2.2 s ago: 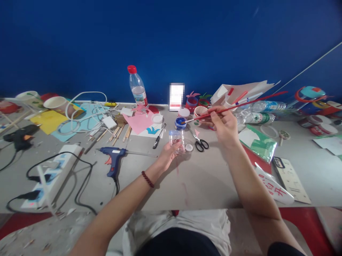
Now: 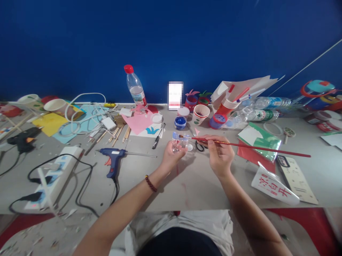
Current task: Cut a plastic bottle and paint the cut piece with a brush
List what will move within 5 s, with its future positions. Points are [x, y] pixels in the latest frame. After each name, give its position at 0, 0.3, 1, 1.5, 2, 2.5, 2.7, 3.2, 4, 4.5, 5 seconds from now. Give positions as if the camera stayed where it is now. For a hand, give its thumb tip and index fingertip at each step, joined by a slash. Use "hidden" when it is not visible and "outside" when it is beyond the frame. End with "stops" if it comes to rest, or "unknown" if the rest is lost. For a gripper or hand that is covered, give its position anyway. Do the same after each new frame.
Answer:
long red paintbrush: [238, 145] [240, 147] [238, 145] [237, 145] [241, 145] [239, 148] [240, 147] [243, 153] [240, 154] [242, 153] [244, 161]
left hand: [189, 149]/[180, 145] [188, 147]/[179, 143] [186, 145]/[180, 143] [185, 145]/[181, 143] [183, 145]/[180, 143] [185, 145]/[180, 143] [183, 144]/[180, 142] [185, 145]/[181, 143] stops
right hand: [209, 141]/[207, 140] [210, 142]/[207, 140] [215, 140]/[213, 139] [211, 140]/[207, 139] [215, 139]/[212, 137] [211, 142]/[207, 142] [212, 141]/[209, 139] [209, 144]/[206, 140] [208, 145]/[205, 142] [209, 144]/[207, 140] [207, 149]/[204, 146]

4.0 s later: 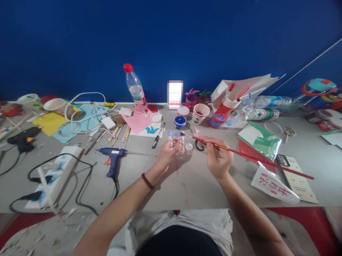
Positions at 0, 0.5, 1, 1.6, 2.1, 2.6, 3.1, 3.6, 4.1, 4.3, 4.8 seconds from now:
long red paintbrush: [239, 153] [242, 152] [244, 160] [244, 152] [245, 151] [247, 154] [237, 152] [241, 151] [240, 157] [240, 159] [237, 155]
left hand: [183, 144]/[179, 142] [185, 146]/[180, 142] [185, 147]/[179, 142] [183, 145]/[179, 141] [180, 143]/[180, 138] [177, 141]/[181, 140] [178, 142]/[181, 144] [175, 140]/[180, 144] [180, 141]/[179, 143] stops
right hand: [207, 145]/[204, 142] [209, 143]/[207, 139] [207, 148]/[203, 145] [210, 143]/[207, 141] [213, 141]/[211, 137] [216, 144]/[214, 142] [208, 145]/[205, 143] [210, 143]/[207, 140] [206, 147]/[203, 142] stops

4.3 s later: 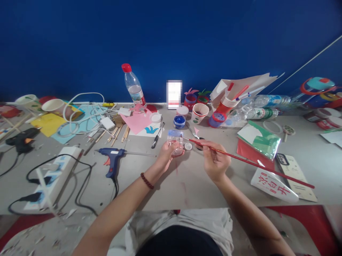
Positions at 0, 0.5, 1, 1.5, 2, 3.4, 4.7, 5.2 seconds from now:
long red paintbrush: [239, 159] [236, 154] [241, 152] [244, 160] [244, 160] [248, 152] [241, 157] [245, 157]
left hand: [180, 141]/[178, 143] [179, 141]/[179, 144] [178, 142]/[180, 144] [182, 143]/[179, 143] [182, 143]/[178, 143] [171, 137]/[181, 141] [173, 141]/[179, 145] [170, 138]/[177, 142]
right hand: [204, 148]/[202, 144] [204, 146]/[201, 142] [208, 143]/[206, 139] [207, 147]/[204, 143] [208, 148]/[204, 145] [216, 141]/[216, 137] [210, 146]/[207, 144] [212, 145]/[209, 142]

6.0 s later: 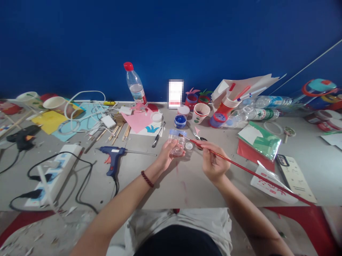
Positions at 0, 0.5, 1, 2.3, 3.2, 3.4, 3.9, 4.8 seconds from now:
long red paintbrush: [240, 166] [242, 159] [242, 162] [242, 158] [241, 156] [237, 156] [242, 153] [239, 152]
right hand: [204, 150]/[200, 148] [208, 146]/[204, 143] [210, 149]/[207, 147] [212, 147]/[209, 145] [211, 147]/[208, 144] [207, 147]/[204, 144] [211, 144]/[209, 141] [210, 142]/[206, 140]

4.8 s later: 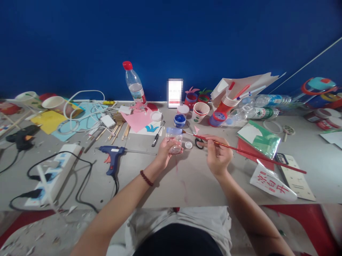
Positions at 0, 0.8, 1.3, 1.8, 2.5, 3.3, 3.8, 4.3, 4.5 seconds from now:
long red paintbrush: [238, 150] [233, 153] [240, 151] [232, 153] stops
left hand: [177, 139]/[175, 139] [183, 142]/[173, 140] [178, 138]/[172, 138] [183, 141]/[173, 140] [178, 139]/[172, 138] [185, 143]/[177, 140] [182, 140]/[174, 139] [183, 144]/[173, 141] [184, 144]/[173, 141]
right hand: [209, 141]/[206, 139] [205, 144]/[201, 142] [209, 142]/[207, 139] [203, 145]/[201, 143] [206, 142]/[202, 140] [202, 145]/[199, 143] [205, 142]/[201, 140] [207, 143]/[204, 142] [205, 143]/[201, 142]

